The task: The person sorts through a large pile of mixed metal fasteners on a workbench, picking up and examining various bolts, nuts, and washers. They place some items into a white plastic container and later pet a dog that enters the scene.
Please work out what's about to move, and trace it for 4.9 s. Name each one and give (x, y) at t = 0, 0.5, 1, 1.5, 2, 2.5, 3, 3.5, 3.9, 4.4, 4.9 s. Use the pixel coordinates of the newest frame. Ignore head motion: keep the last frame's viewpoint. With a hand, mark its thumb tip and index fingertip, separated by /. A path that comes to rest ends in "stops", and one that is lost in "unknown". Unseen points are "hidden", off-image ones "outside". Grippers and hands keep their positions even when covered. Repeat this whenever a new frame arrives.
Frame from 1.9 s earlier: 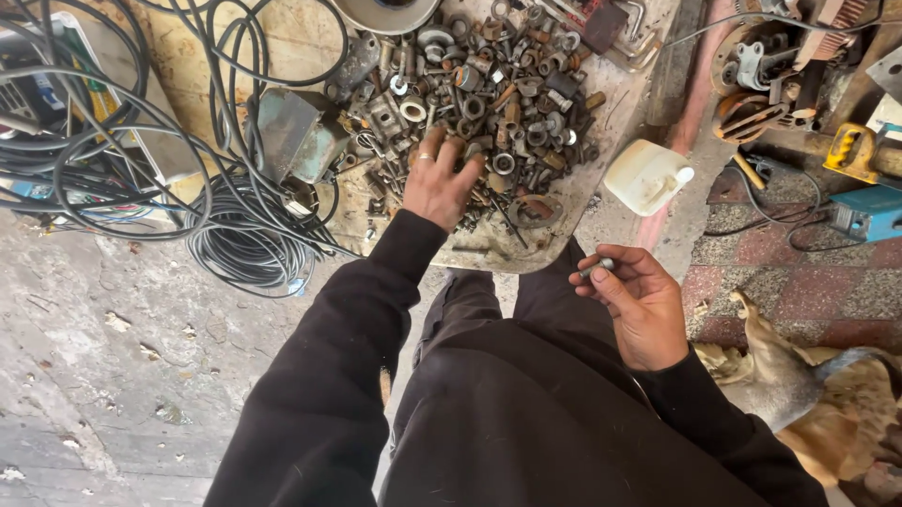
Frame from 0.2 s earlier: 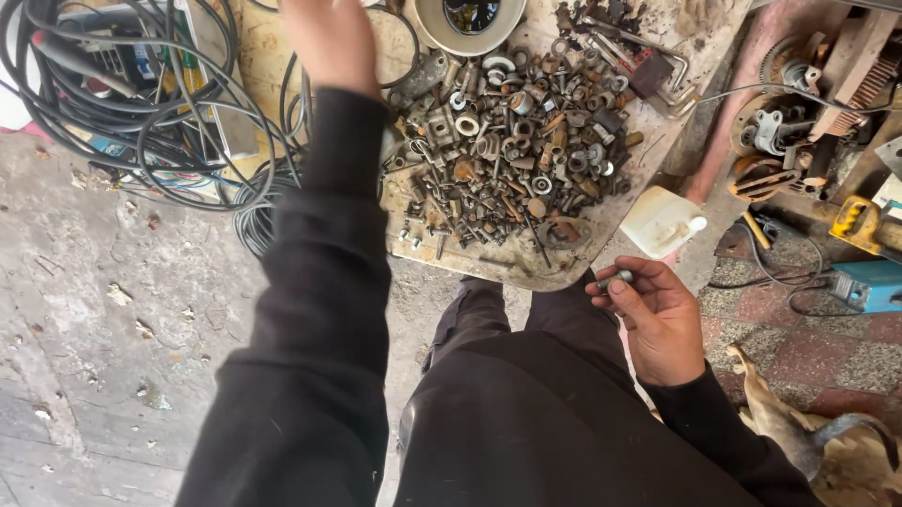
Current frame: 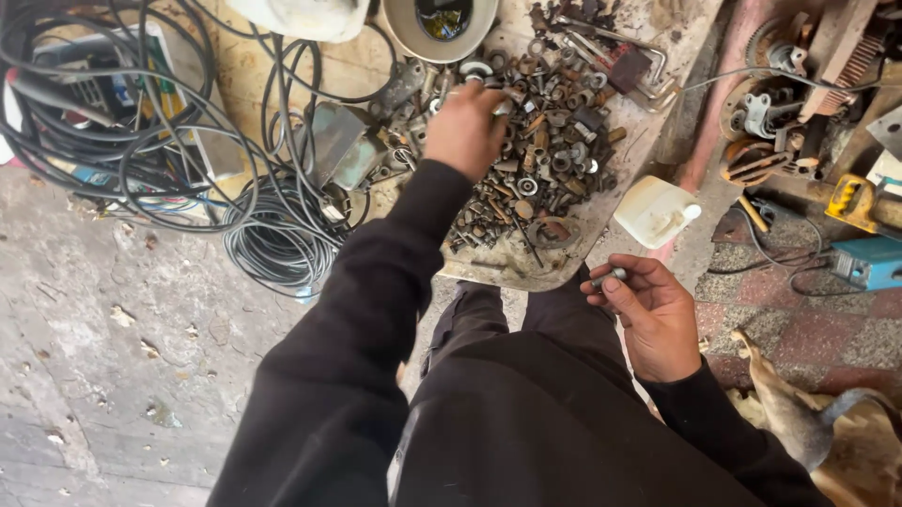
dark bolt with silver head: (610, 277) (620, 281) (616, 280) (614, 285) (612, 284) (612, 287) (606, 286) (610, 289) (612, 288) (609, 290) (595, 293)
shiny cylindrical metal fitting: (503, 106) (441, 114) (369, 124) (290, 55) hidden hidden hidden hidden hidden hidden hidden
small bunch of long rusty bolts: hidden hidden hidden hidden hidden hidden hidden hidden hidden (434, 170) (432, 193)
left hand: (494, 107)/(496, 84) (502, 107)/(512, 99) (350, 119)/(354, 94) (264, 48)/(289, 37) (398, 137)/(390, 125) (372, 114)/(370, 113) (473, 168)/(459, 109) (485, 168)/(481, 110) (468, 170)/(476, 119) (447, 188)/(443, 153) (416, 208)/(428, 155)
right hand: (613, 284)/(611, 262) (621, 288)/(621, 266) (617, 288)/(616, 265) (620, 291)/(620, 270) (617, 290)/(615, 269) (613, 292)/(611, 271) (611, 294)/(609, 272) (613, 296)/(613, 275) (615, 295)/(615, 273) (611, 296)/(611, 275) (598, 301)/(595, 279)

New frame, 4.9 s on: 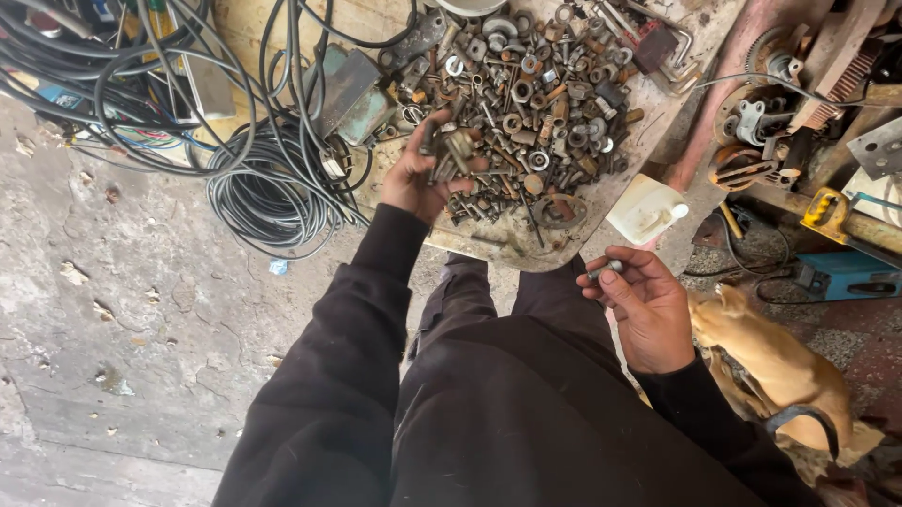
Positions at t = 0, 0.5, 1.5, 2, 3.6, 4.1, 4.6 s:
dark bolt with silver head: (606, 269) (607, 273) (626, 269) (609, 269) (576, 250) (595, 290) hidden
small silver bolts: (401, 214) (401, 214) (401, 214) (401, 214) (401, 214) (397, 225) (411, 237)
left hand: (432, 165)/(450, 112) (437, 156)/(458, 94) unknown
right hand: (609, 277)/(607, 255) (610, 281)/(609, 258) (628, 277)/(630, 254) (607, 266)/(604, 250) (537, 253)/(541, 230) (566, 287)/(573, 278) (528, 249)/(543, 246)

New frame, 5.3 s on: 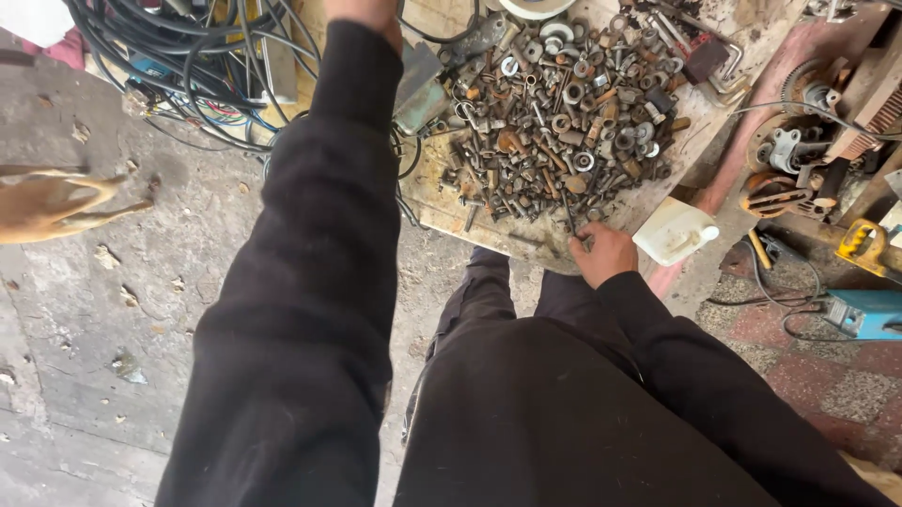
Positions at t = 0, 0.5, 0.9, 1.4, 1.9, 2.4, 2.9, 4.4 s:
dark bolt with silver head: hidden hidden (574, 265) (613, 291) (607, 299) (600, 295) (604, 299) (596, 291)
loose black cable: (369, 19) (369, 19) (369, 19) (369, 19) (369, 19) outside outside outside
left hand: outside (536, 219)/(529, 214) (415, 5)/(414, 33) outside outside (446, 12)/(431, 5) outside (539, 103)/(532, 71)
right hand: (572, 240)/(583, 237) (547, 260)/(553, 258) (540, 269)/(546, 263) (582, 286)/(587, 281) (579, 294)/(581, 293) (572, 292)/(574, 290) (574, 294)/(577, 292) (569, 287)/(571, 285)

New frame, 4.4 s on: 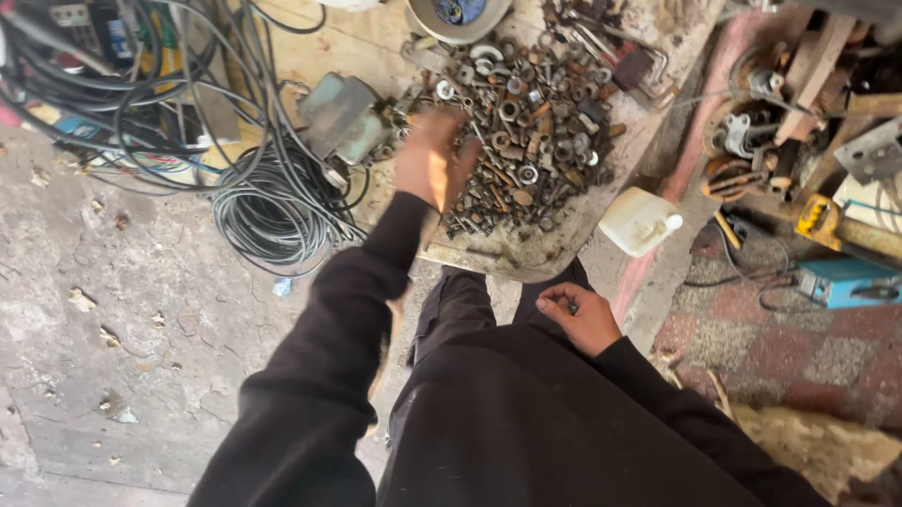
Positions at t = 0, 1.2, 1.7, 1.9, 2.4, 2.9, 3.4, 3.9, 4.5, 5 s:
dark bolt with silver head: (569, 306) (613, 332) (607, 342) (606, 348) (617, 342) hidden hidden hidden hidden (582, 322)
handful of rusty nuts, bolts and washers: hidden hidden hidden hidden hidden hidden hidden (477, 117) (474, 154) (451, 175)
left hand: (475, 138)/(461, 109) (554, 200)/(589, 181) (552, 193)/(582, 170) (547, 193)/(577, 172) (554, 183)/(574, 163) (530, 198)/(553, 182) (496, 173)/(507, 156) (493, 90)/(501, 102) (451, 132)/(477, 110) (422, 150)/(457, 124)
right hand: (542, 306)/(545, 302) (599, 314)/(589, 313) (599, 325)/(586, 322) (597, 327)/(584, 324) (606, 322)/(592, 321) (577, 329)/(568, 327) (575, 326)/(565, 324) (576, 316)/(566, 312) (567, 311)/(558, 313) (557, 312)/(550, 315)

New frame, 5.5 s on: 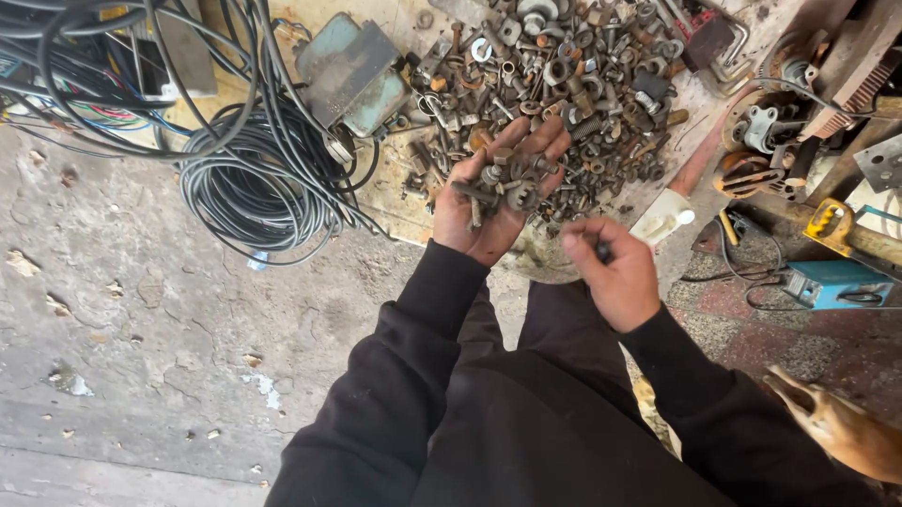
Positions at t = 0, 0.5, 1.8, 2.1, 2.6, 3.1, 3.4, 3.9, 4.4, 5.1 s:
dark bolt with silver head: (603, 251) (607, 212) (627, 212) (618, 234) (619, 253) (635, 280) (640, 293) (637, 304) (629, 305) (622, 303)
handful of rusty nuts, bolts and washers: (502, 186) (513, 209) (509, 202) (503, 200) (419, 122) hidden hidden hidden hidden hidden
tiny screw: hidden (565, 186) (597, 185) (579, 209) (586, 230) (604, 256) hidden hidden hidden hidden
short bolts with flat washer: hidden hidden hidden hidden hidden hidden hidden hidden (495, 118) (505, 144)
left hand: (474, 152)/(527, 117) (486, 177)/(538, 144) (475, 162)/(532, 137) (469, 160)/(527, 130) (377, 81)/(422, 38) unknown
right hand: (564, 246)/(561, 241) (562, 197)/(564, 177) (589, 200)/(593, 173) (577, 224)/(582, 202) (584, 241)/(585, 219) (602, 264)/(602, 248) (609, 277)/(608, 263) (607, 287)/(605, 274) (601, 288)/(599, 277) (591, 289)/(588, 276)

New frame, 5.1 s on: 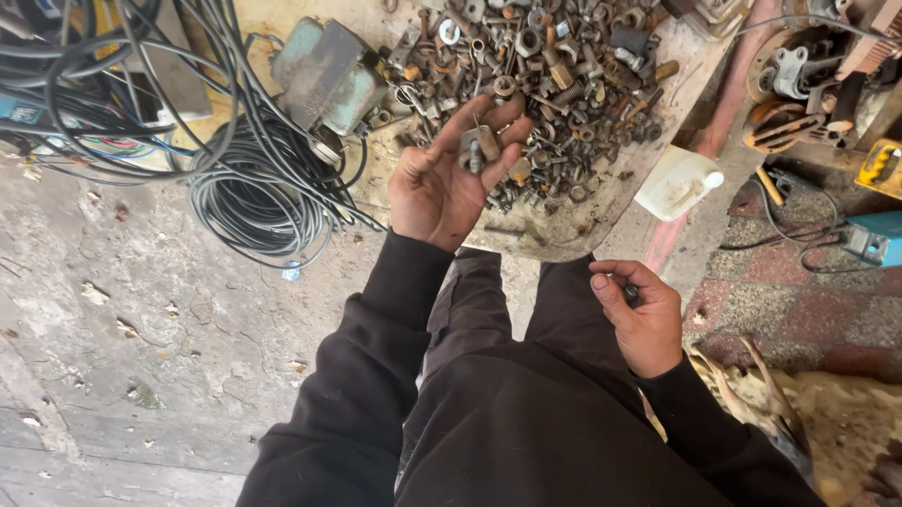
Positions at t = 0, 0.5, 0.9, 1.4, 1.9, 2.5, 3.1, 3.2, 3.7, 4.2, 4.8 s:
dark bolt with silver head: (630, 293) (634, 292) (633, 291) (632, 295) (631, 292) (633, 292) (640, 297) (645, 301) (665, 290) (643, 279) (638, 276)
left hand: (437, 148)/(485, 93) outside (459, 44)/(447, 21) (485, 24)/outside outside outside outside unknown
right hand: (596, 281)/(593, 268) (598, 280)/(595, 266) (600, 279)/(596, 265) (597, 284)/(595, 272) (598, 281)/(596, 269) (599, 279)/(596, 267) (611, 285)/(607, 274) (616, 287)/(612, 275) (636, 275)/(630, 265) (613, 267)/(609, 257) (609, 264)/(603, 256)

